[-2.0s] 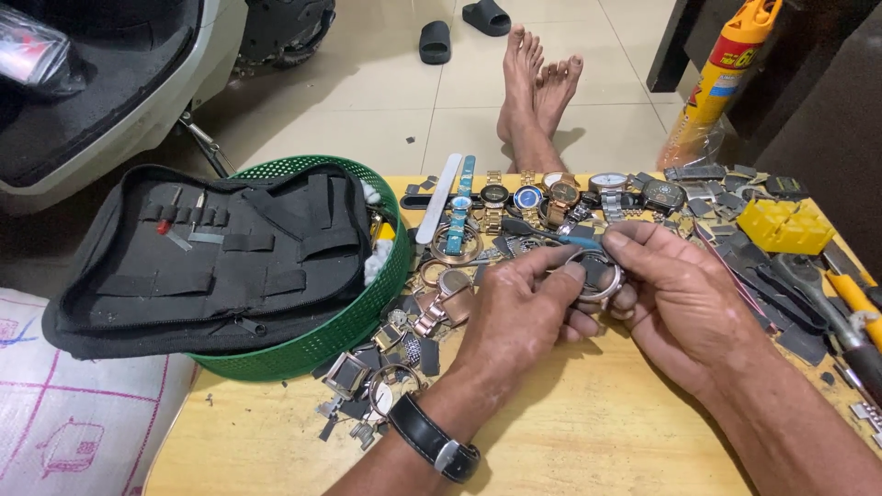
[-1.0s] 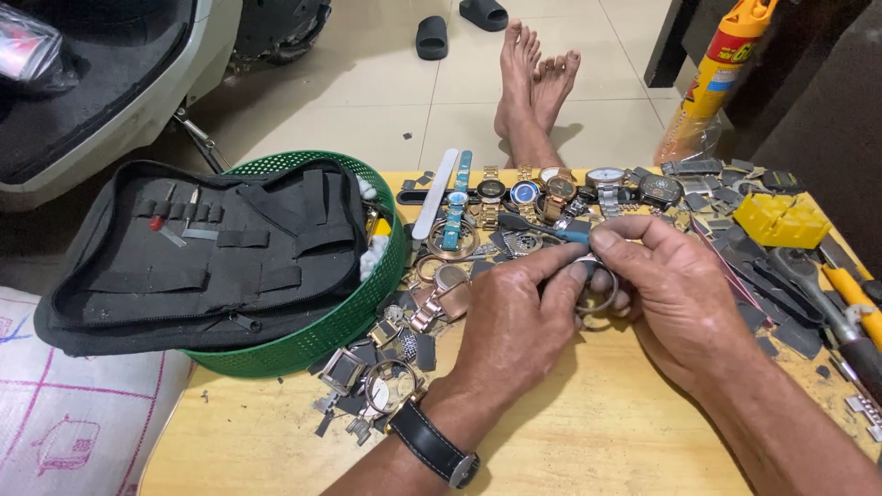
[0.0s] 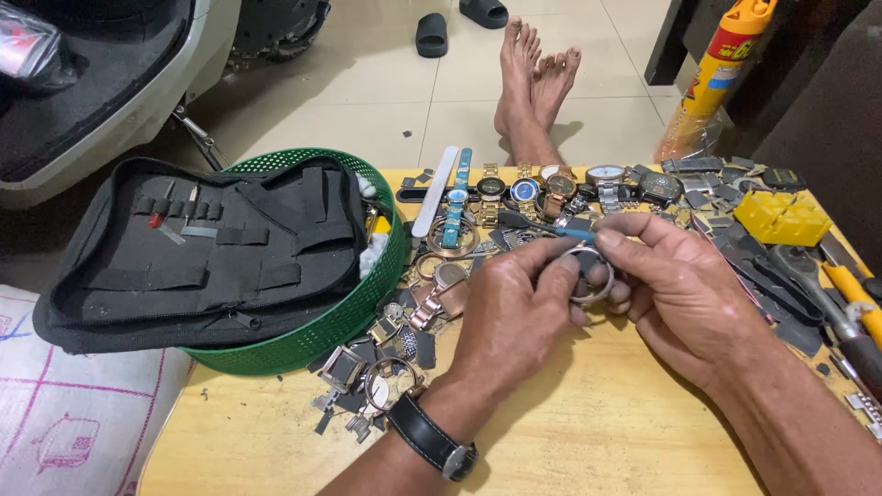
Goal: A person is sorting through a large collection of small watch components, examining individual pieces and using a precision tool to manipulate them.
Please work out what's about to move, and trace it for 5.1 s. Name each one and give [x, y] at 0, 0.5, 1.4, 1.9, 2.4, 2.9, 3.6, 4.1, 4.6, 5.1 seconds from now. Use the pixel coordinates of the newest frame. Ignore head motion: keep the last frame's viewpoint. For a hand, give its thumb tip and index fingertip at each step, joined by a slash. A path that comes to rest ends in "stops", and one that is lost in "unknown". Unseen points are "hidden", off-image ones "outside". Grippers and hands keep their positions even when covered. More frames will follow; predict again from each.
round metal watch case: [587, 274] [575, 260] [578, 256] [601, 270] [583, 265] [583, 268] [566, 254] [576, 261] stops
left hand: [573, 269]/[584, 248] [563, 256]/[570, 240] [566, 254]/[565, 242] [586, 271]/[584, 241] [571, 271]/[578, 243] [570, 259]/[578, 265] [548, 245]/[547, 256] [561, 252]/[561, 238] [557, 248]/[568, 253] [553, 251]/[562, 246]
right hand: [611, 239]/[599, 226] [608, 241]/[598, 217] [616, 239]/[602, 219] [628, 227]/[616, 222] [615, 238]/[607, 226] [609, 240]/[593, 229] [586, 266]/[580, 228] [597, 249]/[593, 231] [607, 238]/[599, 227] [603, 248]/[593, 229]

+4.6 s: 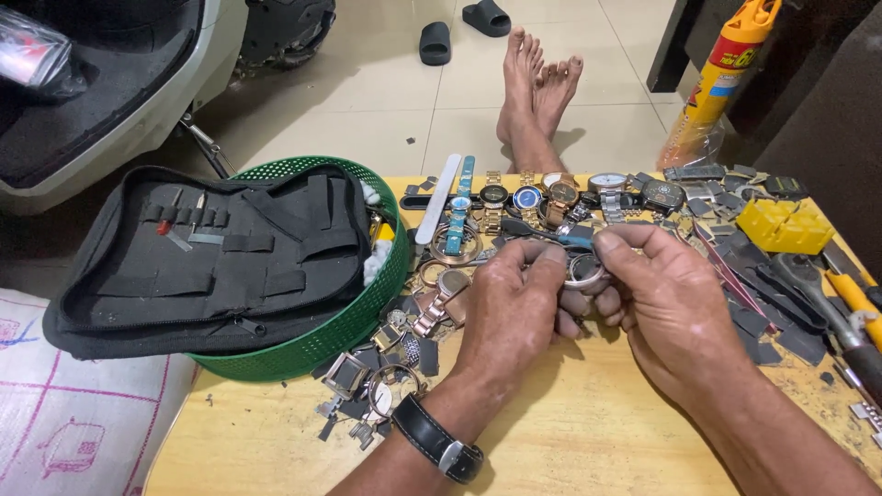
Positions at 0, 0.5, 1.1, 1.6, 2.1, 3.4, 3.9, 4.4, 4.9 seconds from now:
round metal watch case: [582, 269] [576, 267] [587, 267] [590, 279] [587, 283] [592, 285] [591, 290] [593, 293] [590, 272]
left hand: [558, 255]/[569, 260] [555, 259]/[563, 253] [569, 263]/[573, 250] [574, 270]/[586, 260] [570, 264]/[571, 266] [579, 278]/[578, 267] [576, 281]/[575, 262] [574, 286]/[576, 269] [571, 270]/[569, 241]
right hand: [608, 245]/[600, 235] [604, 256]/[594, 236] [621, 245]/[608, 234] [612, 250]/[602, 239] [610, 255]/[593, 238] [610, 244]/[597, 237] [611, 250]/[604, 235] [605, 256]/[604, 236] [628, 239]/[616, 226]

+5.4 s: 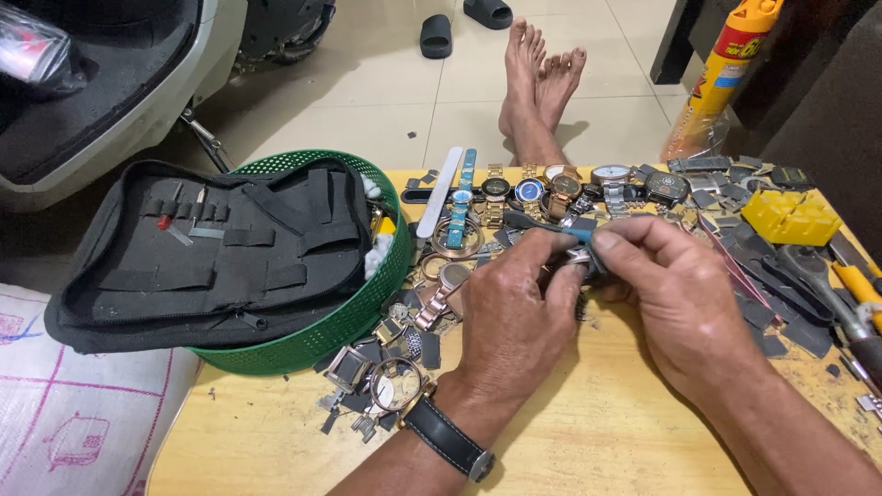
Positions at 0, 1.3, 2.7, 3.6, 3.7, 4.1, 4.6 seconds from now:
round metal watch case: [582, 266] [584, 279] [590, 268] [595, 273] [588, 274] [579, 274] [599, 272]
left hand: [570, 270]/[575, 249] [568, 275]/[564, 259] [590, 273]/[595, 267] [591, 271]/[594, 264] [574, 265]/[573, 257] [553, 258]/[567, 258] [589, 267]/[588, 268]
right hand: [604, 249]/[599, 239] [602, 255]/[598, 241] [614, 240]/[607, 228] [622, 239]/[611, 225] [622, 237]/[608, 219] [606, 258]/[595, 234] [628, 241]/[610, 221]

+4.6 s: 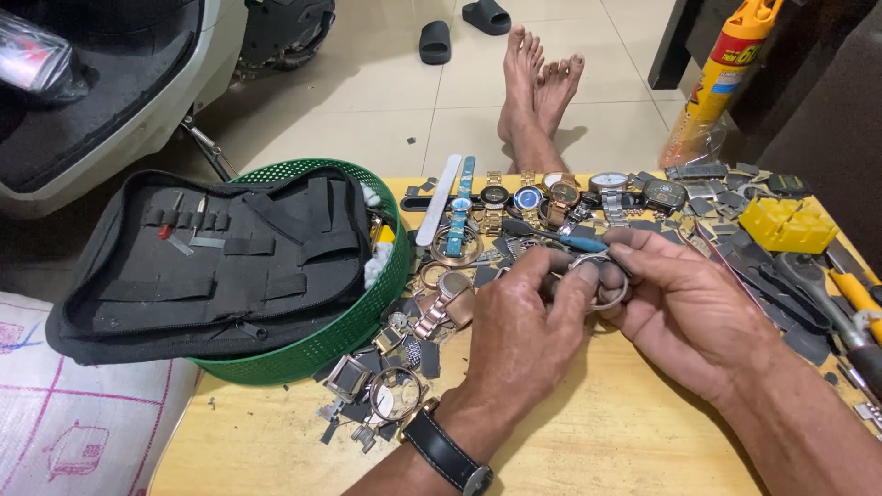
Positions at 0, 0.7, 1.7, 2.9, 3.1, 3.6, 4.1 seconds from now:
round metal watch case: [598, 281] [585, 274] [582, 280] [570, 273] [580, 275] stops
left hand: [588, 277]/[586, 278] [558, 273]/[572, 261] [552, 273]/[567, 249] [587, 289]/[588, 279] [574, 277]/[586, 281] [574, 275]/[585, 288] [574, 277]/[582, 281]
right hand: [626, 250]/[608, 230] [613, 255]/[602, 243] [606, 265]/[595, 234] [615, 259]/[601, 239] [610, 256]/[590, 230] [606, 256]/[596, 274] [606, 268]/[594, 244]

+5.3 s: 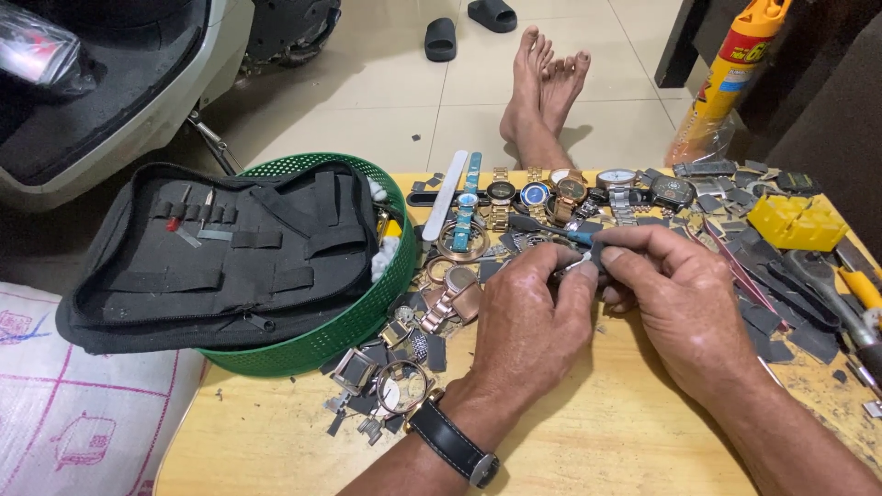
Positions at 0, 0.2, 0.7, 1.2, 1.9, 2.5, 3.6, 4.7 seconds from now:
left hand: [583, 275]/[587, 280] [584, 278]/[589, 286] [568, 268]/[575, 272] [569, 264]/[575, 277] [574, 269]/[583, 270] [569, 270]/[580, 270] [580, 273]/[587, 271] [583, 269]/[589, 272]
right hand: [611, 263]/[598, 242] [612, 263]/[604, 241] [593, 275]/[575, 249] [599, 258]/[581, 256] [602, 263]/[598, 247] [599, 271]/[595, 253] [607, 262]/[607, 250] [614, 259]/[614, 243]

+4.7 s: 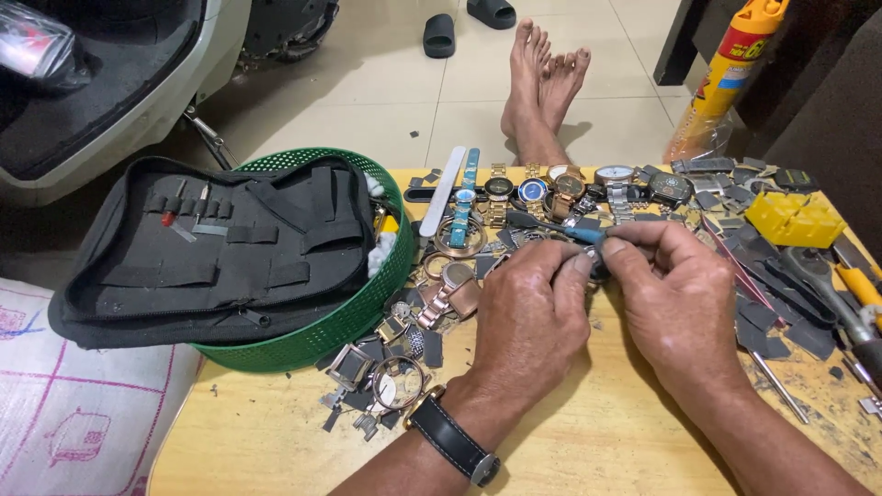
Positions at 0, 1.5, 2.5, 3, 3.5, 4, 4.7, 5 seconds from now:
round metal watch case: [588, 259] [585, 261] [575, 252] [575, 245] [580, 269] [574, 262] [578, 257] [589, 259]
left hand: [582, 266]/[588, 269] [576, 269]/[584, 272] [565, 259]/[583, 252] [581, 256]/[589, 268] [575, 249]/[582, 267] [564, 251]/[574, 271] [572, 257]/[582, 275] [581, 266]/[590, 279]
right hand: [614, 256]/[613, 240] [609, 262]/[607, 243] [592, 266]/[588, 236] [590, 271]/[599, 234] [591, 277]/[597, 252] [605, 265]/[591, 246] [602, 259]/[586, 232] [611, 247]/[602, 231]

